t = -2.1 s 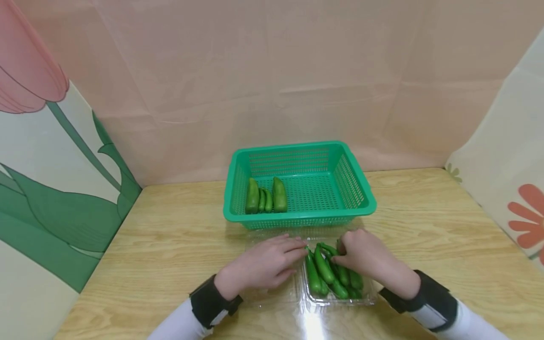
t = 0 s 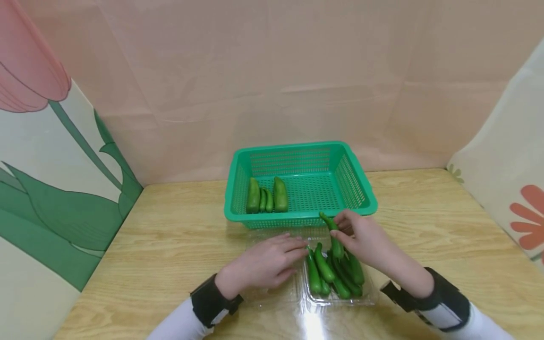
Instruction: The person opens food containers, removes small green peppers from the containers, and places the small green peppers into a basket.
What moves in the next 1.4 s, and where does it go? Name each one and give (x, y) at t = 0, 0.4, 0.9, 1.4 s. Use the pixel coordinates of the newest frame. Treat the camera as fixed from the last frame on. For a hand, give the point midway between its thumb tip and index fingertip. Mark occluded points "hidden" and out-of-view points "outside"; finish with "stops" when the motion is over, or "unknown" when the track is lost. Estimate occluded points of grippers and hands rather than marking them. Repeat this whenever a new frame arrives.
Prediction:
small green pepper: (335, 236) (330, 218) (320, 195) (307, 173)
right hand: (347, 229) (343, 211) (333, 189) (322, 168)

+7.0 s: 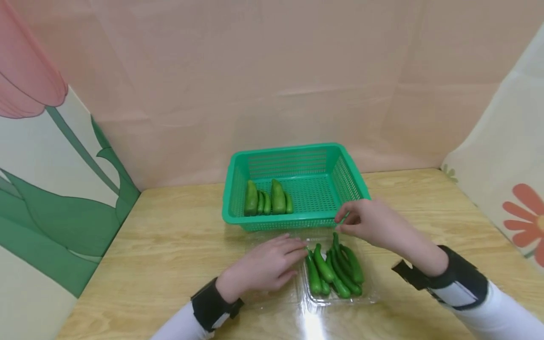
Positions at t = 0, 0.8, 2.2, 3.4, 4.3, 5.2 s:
pair of curved green peppers: (350, 263) (350, 263) (344, 268) (344, 271) (344, 262) (346, 249)

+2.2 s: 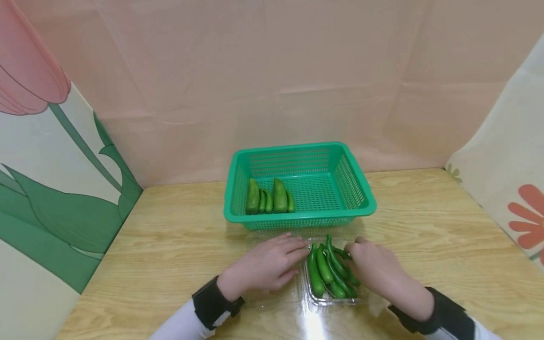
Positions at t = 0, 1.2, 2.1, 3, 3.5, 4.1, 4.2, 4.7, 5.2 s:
pair of curved green peppers: (345, 268) (345, 271) (346, 262) (348, 249) (342, 243) (328, 215) (323, 207) (311, 183) (303, 176)
right hand: (358, 261) (357, 266) (358, 247) (363, 234) (356, 227) (343, 202) (340, 195) (326, 171) (318, 162)

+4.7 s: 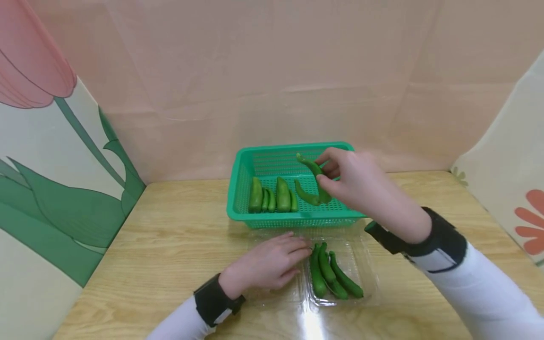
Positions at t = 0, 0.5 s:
pair of curved green peppers: (315, 183) (307, 175)
right hand: (332, 171) (323, 161)

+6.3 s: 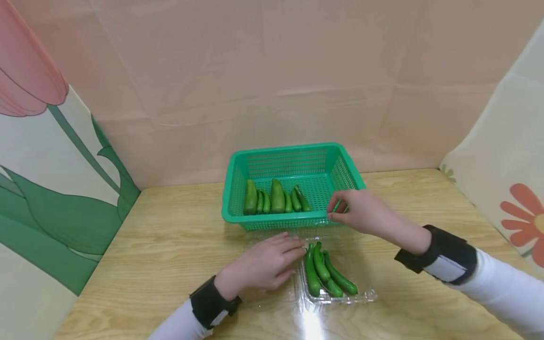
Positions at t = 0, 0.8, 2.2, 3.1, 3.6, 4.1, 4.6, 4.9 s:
small green pepper: (320, 263) (320, 264) (323, 260) (324, 251) (328, 244) (335, 238) (338, 228) (335, 221)

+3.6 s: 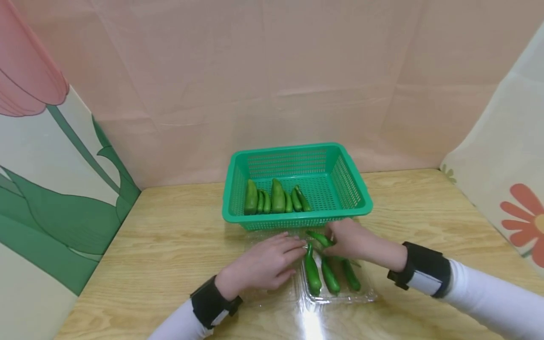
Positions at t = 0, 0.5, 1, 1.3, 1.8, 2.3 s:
small green pepper: (329, 244) (335, 238) (338, 228) (336, 221) (329, 204) (318, 188)
right hand: (341, 247) (347, 242) (350, 234) (348, 226) (340, 208) (332, 189)

